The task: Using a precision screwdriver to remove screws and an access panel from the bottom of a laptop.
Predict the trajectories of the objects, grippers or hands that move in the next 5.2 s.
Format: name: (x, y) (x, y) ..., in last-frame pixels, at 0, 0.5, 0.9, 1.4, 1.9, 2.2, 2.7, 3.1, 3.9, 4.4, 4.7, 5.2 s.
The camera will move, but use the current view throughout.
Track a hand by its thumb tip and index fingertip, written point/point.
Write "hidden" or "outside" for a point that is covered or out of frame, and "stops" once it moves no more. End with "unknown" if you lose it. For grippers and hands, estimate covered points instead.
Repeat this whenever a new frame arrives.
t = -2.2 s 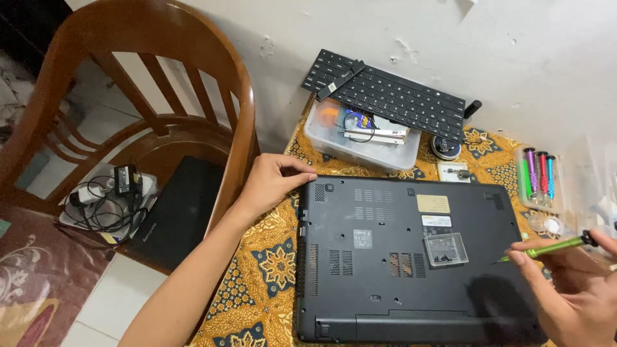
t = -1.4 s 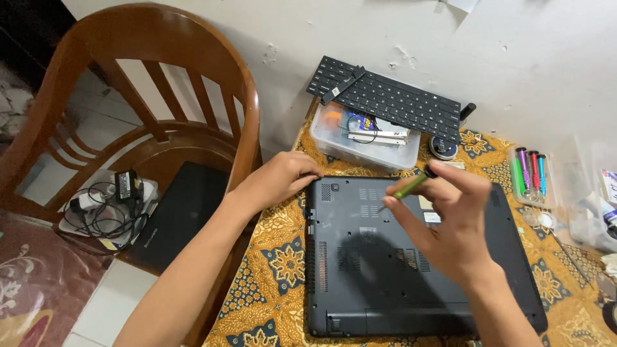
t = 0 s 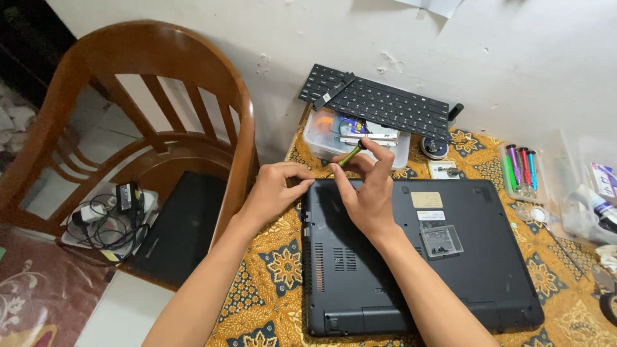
green precision screwdriver: (348, 156) (349, 156) (338, 153) (327, 157) (317, 156) stops
left hand: (311, 183)/(315, 178) (311, 179)/(316, 174) (305, 184)/(315, 179) (305, 196)/(306, 176) (310, 202)/(307, 179) (311, 204)/(302, 181) (314, 202)/(306, 179) stops
right hand: (336, 168)/(364, 139) (336, 167)/(364, 138) (328, 165)/(352, 135) (322, 171)/(333, 141) (317, 171)/(317, 141) (317, 173)/(320, 142) (315, 172)/(320, 148) (313, 172)/(318, 149) (312, 174)/(308, 139) (315, 173)/(318, 149) (313, 172)/(315, 150) (311, 170)/(311, 145)

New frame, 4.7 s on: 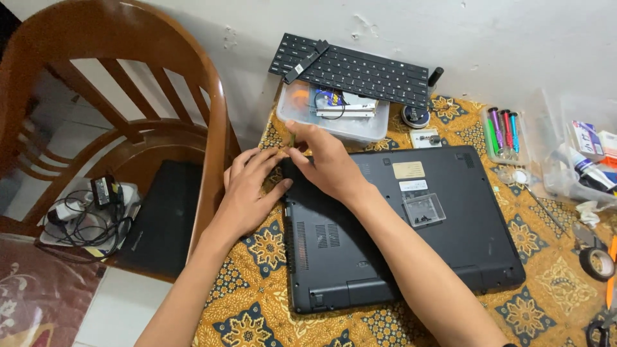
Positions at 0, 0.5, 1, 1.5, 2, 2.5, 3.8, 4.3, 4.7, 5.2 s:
green precision screwdriver: (293, 139) (289, 137) (292, 139) (568, 171) (586, 205) (580, 204) (556, 201) (370, 239) (341, 230) (343, 215)
left hand: (293, 180)/(285, 157) (292, 181)/(285, 156) (293, 183)/(285, 157) (417, 212)/(419, 204) (420, 206)/(412, 205) (424, 196)/(417, 196) (421, 187)/(428, 187) (311, 265)/(311, 263) (293, 232)/(299, 228) (294, 220)/(298, 215)
right hand: (287, 149)/(287, 125) (285, 148)/(282, 120) (284, 148)/(284, 117) (525, 180)/(606, 152) (544, 213)/outside (539, 208)/outside (513, 204)/(604, 184) (352, 256)/(403, 217) (325, 243)/(371, 222) (322, 225)/(372, 207)

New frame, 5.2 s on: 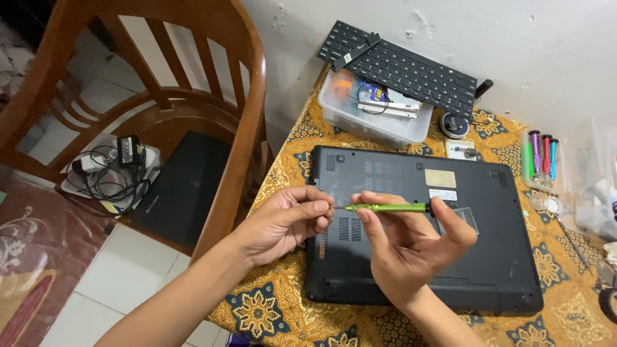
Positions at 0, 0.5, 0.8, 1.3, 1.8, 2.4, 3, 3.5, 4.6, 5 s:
green precision screwdriver: (389, 207) (342, 183) (328, 180) (321, 182) (327, 177) (330, 183) (335, 179) (327, 183) (325, 186) (451, 188)
left hand: (325, 207)/(329, 203) (321, 204)/(325, 191) (322, 199)/(321, 183) (320, 200)/(319, 179) (297, 184)/(319, 171) (286, 187)/(317, 175) (288, 183)/(317, 171) (301, 185)/(321, 173) (298, 185)/(321, 177) (311, 183)/(325, 177)
right hand: (362, 215)/(428, 204) (336, 190)/(353, 157) (325, 191)/(327, 164) (330, 189)/(318, 163) (323, 188)/(324, 166) (321, 189)/(328, 168) (326, 186)/(338, 164) (321, 190)/(321, 169) (321, 192)/(317, 171) (417, 195)/(461, 165)

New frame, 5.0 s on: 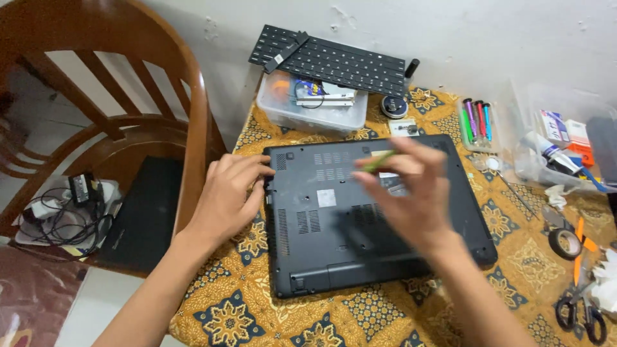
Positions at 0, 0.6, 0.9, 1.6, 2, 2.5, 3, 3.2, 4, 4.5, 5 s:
green precision screwdriver: (378, 162) (438, 184) (449, 181) (329, 204) (278, 255) (270, 268) (267, 274) (272, 270) (268, 275) stops
left hand: (259, 183)/(272, 175) (322, 194)/(334, 185) (353, 214)/(358, 188) (307, 228)/(307, 217) (285, 270)/(284, 261) (278, 274)/(277, 268) (276, 271)/(276, 271) (265, 267)/(274, 260) (245, 257)/(272, 247) (240, 256)/(271, 248) (236, 256)/(272, 247)
right hand: (353, 175)/(379, 138) (419, 194)/(457, 162) (421, 196)/(482, 156) (316, 223)/(343, 183) (287, 268)/(276, 238) (279, 278)/(264, 262) (279, 277)/(259, 271) (283, 275)/(269, 263) (277, 281)/(260, 267) (272, 276)/(266, 269) (288, 277)/(262, 277)

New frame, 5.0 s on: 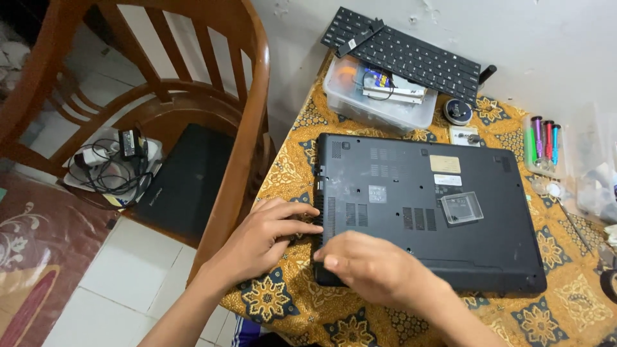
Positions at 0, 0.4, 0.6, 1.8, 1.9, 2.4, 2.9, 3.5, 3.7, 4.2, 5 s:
green precision screwdriver: (325, 258) (332, 253) (330, 256) (337, 256) (337, 255) (336, 254) (336, 256) (328, 253) (332, 254) (325, 257) (547, 206)
left hand: (284, 234)/(321, 232) (286, 233)/(322, 231) (288, 233)/(324, 231) (289, 232)/(323, 231) (290, 231)/(323, 231) (289, 230)/(323, 231) (289, 230)/(322, 232) (287, 232)/(323, 231) (286, 233)/(322, 231) (288, 233)/(323, 233) (292, 257)/(325, 251)
right hand: (337, 265)/(328, 260) (321, 255)/(332, 249) (338, 266)/(334, 259) (320, 259)/(345, 263) (321, 255)/(346, 259) (326, 253)/(345, 255) (323, 259)/(347, 260) (327, 263)/(330, 243) (324, 260)/(343, 249) (334, 264)/(328, 250) (509, 199)/(604, 196)

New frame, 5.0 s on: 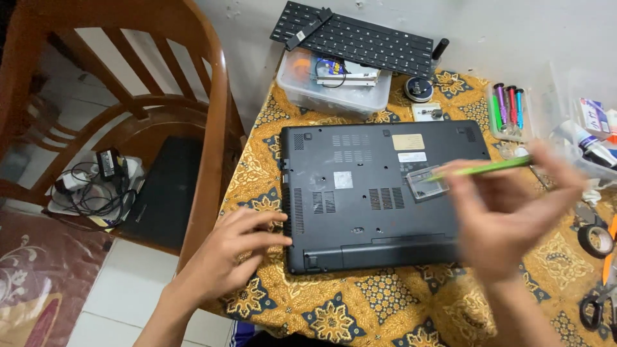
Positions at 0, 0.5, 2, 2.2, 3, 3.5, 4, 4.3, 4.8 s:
green precision screwdriver: (484, 168) (496, 176) (386, 216) (335, 230) (307, 253) (307, 254) (307, 256) (306, 260) (309, 256)
left hand: (260, 252)/(290, 242) (299, 236)/(323, 228) (337, 234)/(342, 224) (316, 244)/(318, 236) (309, 260)/(311, 253) (303, 268)/(309, 254) (298, 270)/(305, 255) (294, 270)/(305, 254) (302, 268)/(306, 252)
right hand: (454, 167)/(528, 149) (473, 182)/(522, 155) (373, 235)/(416, 192) (335, 250)/(348, 207) (315, 264)/(307, 242) (319, 264)/(306, 244) (319, 260)/(305, 249) (318, 258)/(307, 255) (310, 260)/(310, 247)

